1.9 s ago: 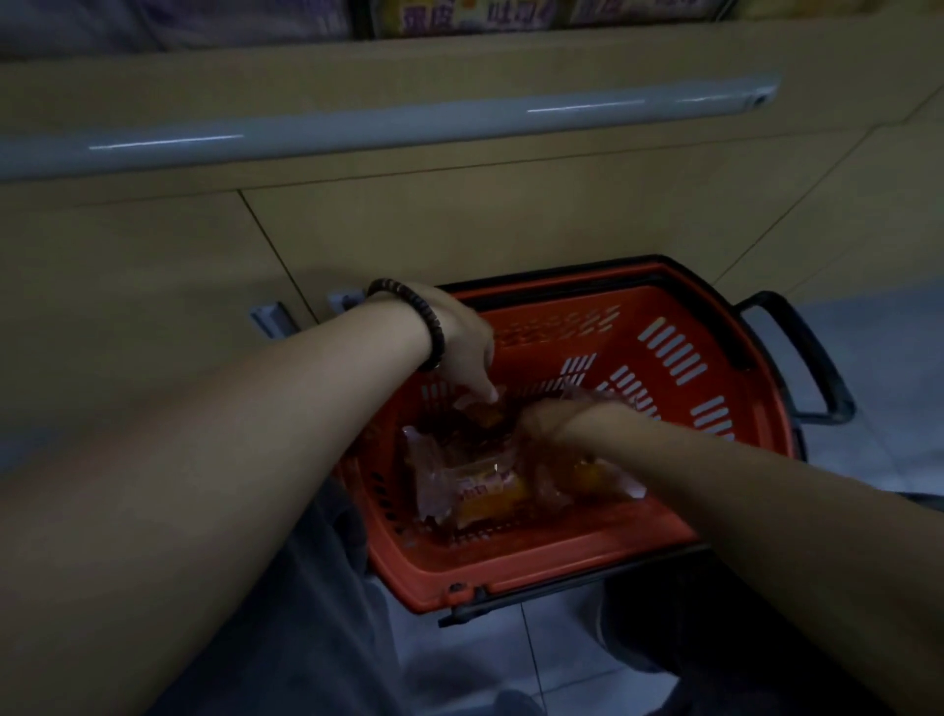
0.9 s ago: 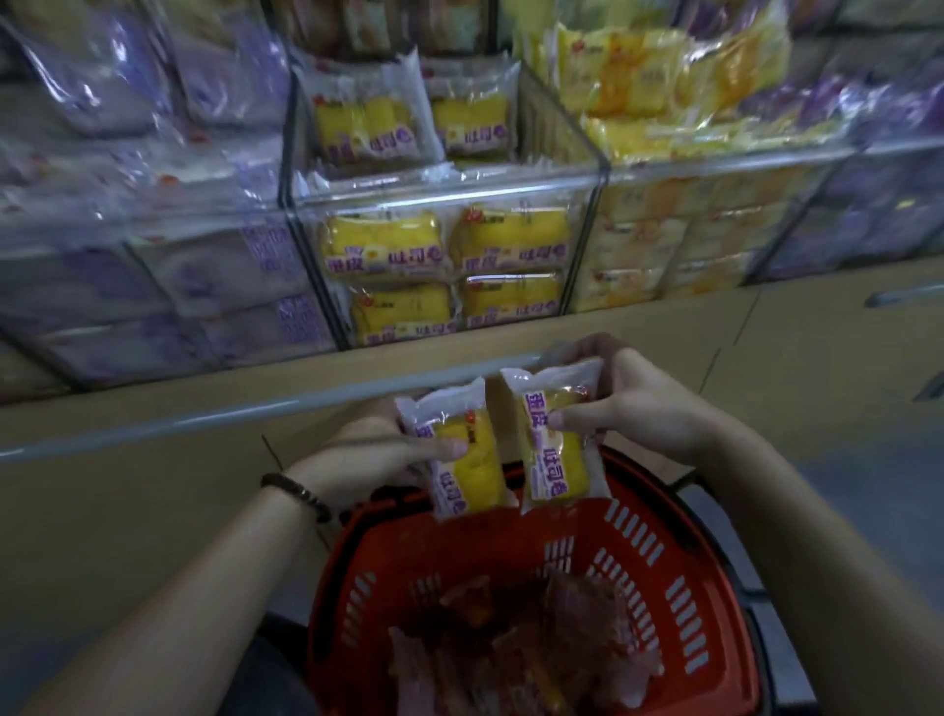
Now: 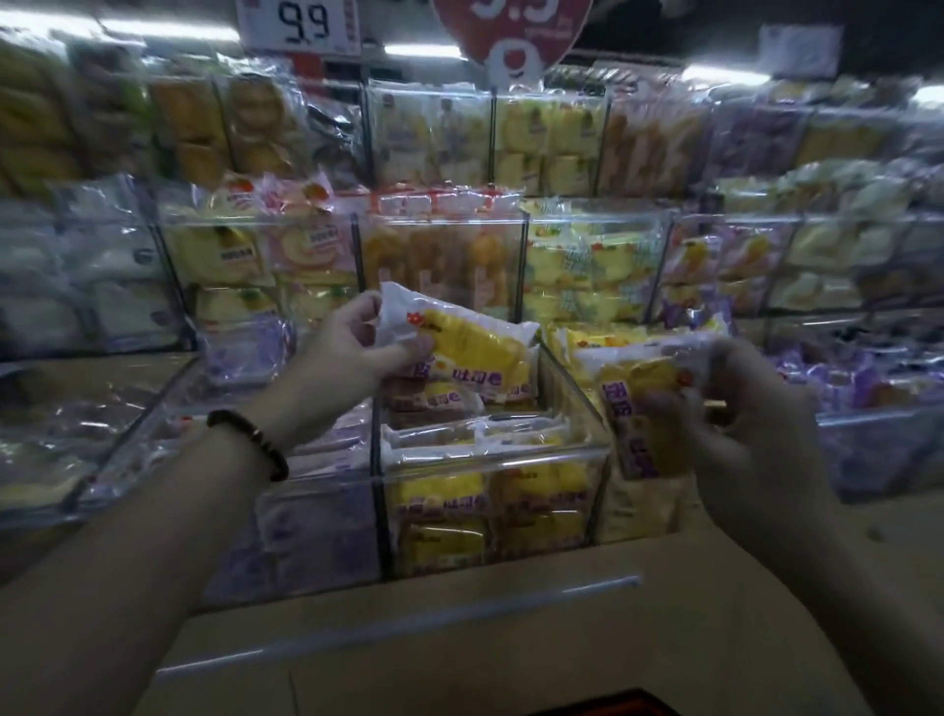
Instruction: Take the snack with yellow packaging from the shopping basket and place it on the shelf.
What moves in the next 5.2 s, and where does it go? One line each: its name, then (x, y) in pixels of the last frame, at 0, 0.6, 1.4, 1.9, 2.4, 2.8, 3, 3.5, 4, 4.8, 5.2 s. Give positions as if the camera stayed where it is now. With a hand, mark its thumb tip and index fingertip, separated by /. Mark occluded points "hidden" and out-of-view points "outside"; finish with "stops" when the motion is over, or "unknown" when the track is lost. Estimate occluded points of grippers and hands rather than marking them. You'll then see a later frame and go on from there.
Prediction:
yellow toast roll packet: (465, 347) (450, 396) (457, 396) (460, 394) (437, 413) stops
yellow toast roll packet: (646, 406) (504, 370) (502, 386) (519, 387) stops
left hand: (433, 347)/(425, 323) (436, 407)/(441, 367) (449, 389)/(437, 370) (465, 381)/(467, 359) outside outside outside outside outside outside outside
right hand: (655, 387)/(669, 382) (499, 354)/(489, 326) (512, 398)/(486, 368) (563, 451)/(547, 443) outside outside outside outside outside unknown

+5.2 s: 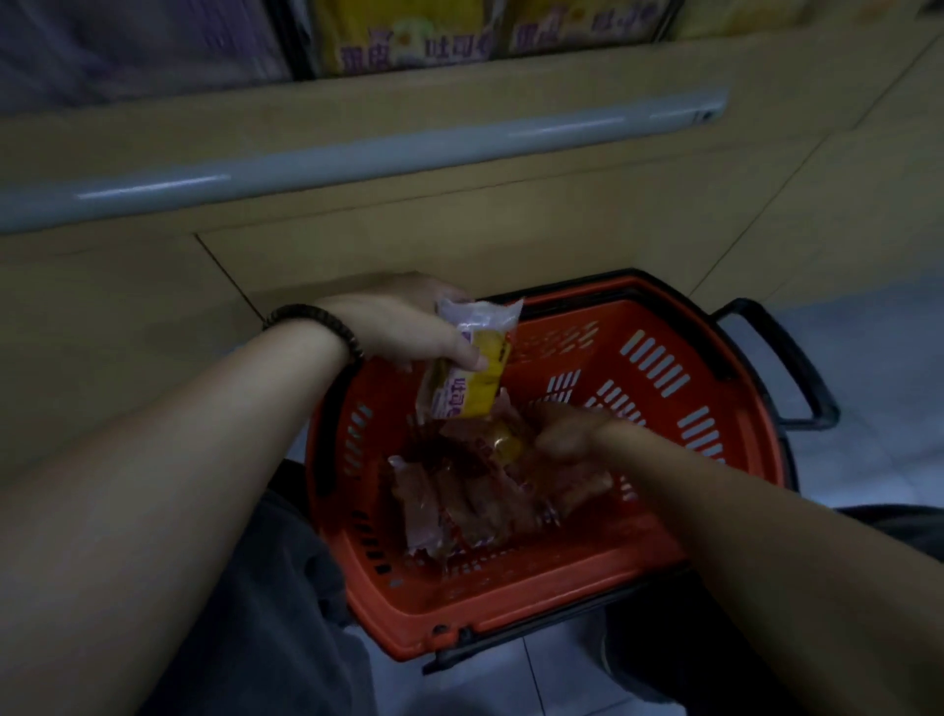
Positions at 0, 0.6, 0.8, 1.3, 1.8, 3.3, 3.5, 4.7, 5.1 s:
yellow toast roll packet: (469, 362) (534, 314) (540, 257) outside outside outside stops
yellow toast roll packet: (504, 440) (643, 317) (691, 220) outside outside outside stops
yellow toast roll packet: hidden hidden hidden hidden hidden hidden hidden (478, 429) (479, 389)
left hand: (486, 362)/(487, 333) (520, 299)/(518, 252) (545, 192)/(531, 151) unknown
right hand: (515, 466)/(505, 440) (662, 365)/(639, 330) (747, 262)/(718, 189) unknown

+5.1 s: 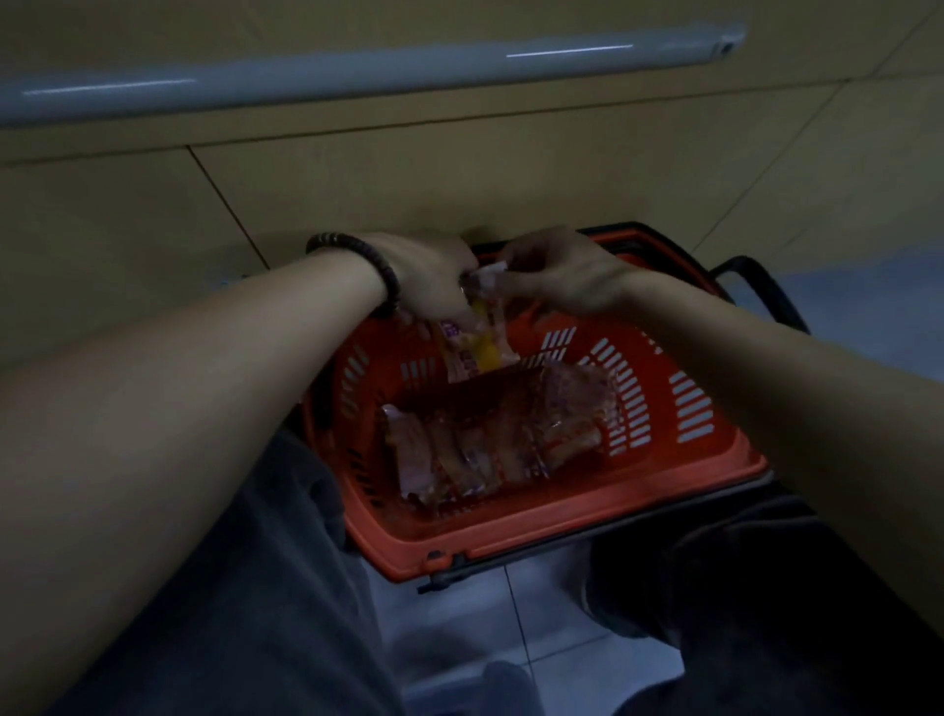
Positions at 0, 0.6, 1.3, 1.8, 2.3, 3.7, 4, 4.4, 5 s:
yellow toast roll packet: (478, 332) (529, 180) (423, 283) (412, 285) (406, 280) outside outside hidden hidden
yellow toast roll packet: hidden hidden hidden hidden (509, 334) hidden outside hidden hidden
left hand: (490, 329)/(462, 312) (523, 178)/(508, 133) (416, 277)/(408, 247) (412, 281)/(401, 250) (428, 282)/(411, 283) unknown
right hand: (484, 282)/(498, 291) (566, 215)/(555, 167) (404, 472)/(402, 418) (438, 442)/(433, 421) (538, 308)/(499, 284) unknown

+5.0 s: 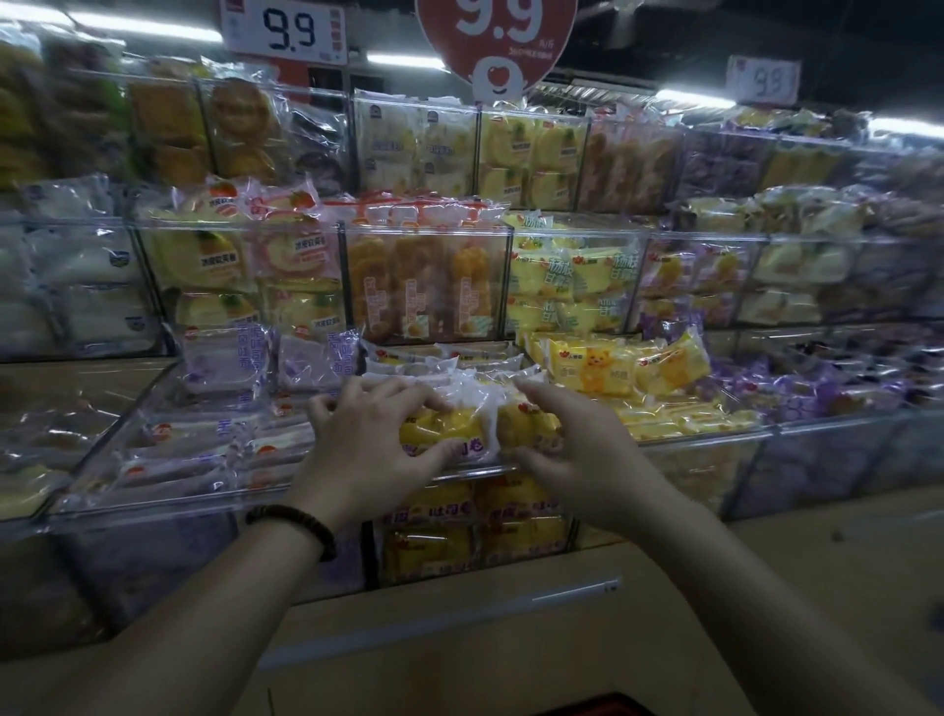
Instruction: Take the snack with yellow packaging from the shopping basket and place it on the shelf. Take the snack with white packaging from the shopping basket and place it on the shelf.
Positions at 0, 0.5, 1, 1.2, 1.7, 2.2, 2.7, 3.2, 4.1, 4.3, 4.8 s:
white and purple snack packet: hidden hidden hidden hidden hidden hidden hidden outside (521, 706) (527, 715) (514, 703)
white and purple snack packet: hidden hidden hidden hidden hidden hidden outside outside (651, 651) (675, 627) (617, 631)
left hand: (465, 439)/(449, 406) (504, 688)/(511, 703) outside outside outside outside outside outside outside/(518, 689) outside/(513, 684) outside/(491, 629)
right hand: (512, 452)/(512, 381) (574, 669)/(565, 671) outside outside outside outside outside outside (658, 629)/(641, 616) (688, 600)/(657, 577) (637, 624)/(618, 601)

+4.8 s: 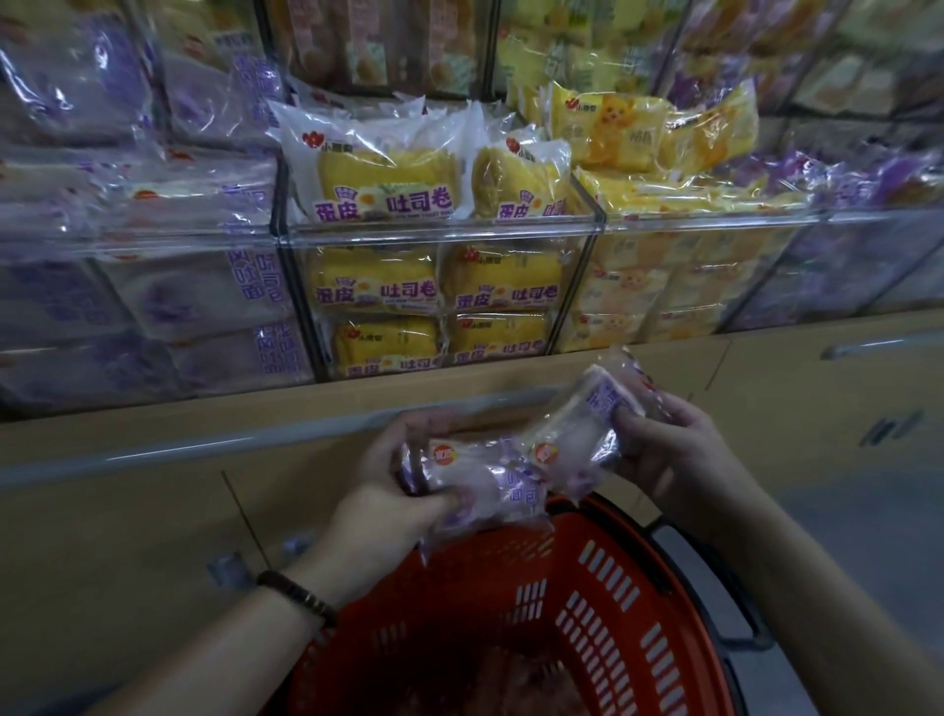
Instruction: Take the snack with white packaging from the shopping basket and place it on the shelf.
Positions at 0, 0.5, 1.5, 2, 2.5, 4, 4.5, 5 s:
white and purple snack packet: (475, 484) (452, 457) (211, 207) outside (22, 33) (69, 68) outside outside
white and purple snack packet: (590, 425) (588, 425) (415, 216) outside outside (152, 73) (192, 76) (192, 76)
left hand: (467, 501)/(454, 420) (442, 457)/(433, 432) unknown
right hand: (613, 418)/(594, 399) (627, 412)/(619, 395) unknown

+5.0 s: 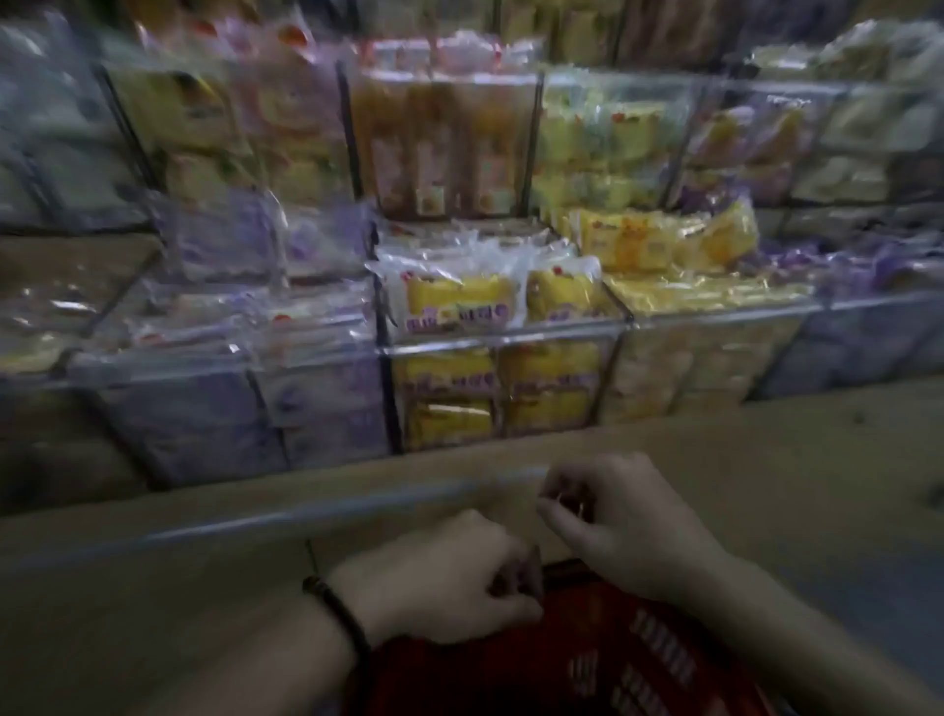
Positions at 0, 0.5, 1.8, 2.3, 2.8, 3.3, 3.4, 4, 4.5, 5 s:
white and purple snack packet: hidden outside (562, 704) (546, 609) (543, 578) (563, 542) (565, 543) (547, 529) (561, 518) (513, 506)
white and purple snack packet: hidden outside outside (595, 656) (643, 566) (673, 522) (673, 523) (575, 571) (587, 586) (609, 539)
left hand: (542, 606)/(537, 588) (534, 694)/(527, 676) (515, 705)/(497, 663) (538, 616)/(538, 594) (534, 612)/(520, 572) (525, 548)/(543, 529) (521, 555)/(545, 534) (552, 539)/(575, 541) (585, 593)/(575, 536) (497, 517)/(485, 452)
right hand: (537, 499)/(550, 510) outside (589, 693)/(549, 652) (604, 658)/(564, 529) (651, 569)/(650, 555) (672, 522)/(663, 510) (672, 526)/(660, 513) (565, 620)/(565, 558) (602, 591)/(615, 509) (640, 533)/(652, 474)

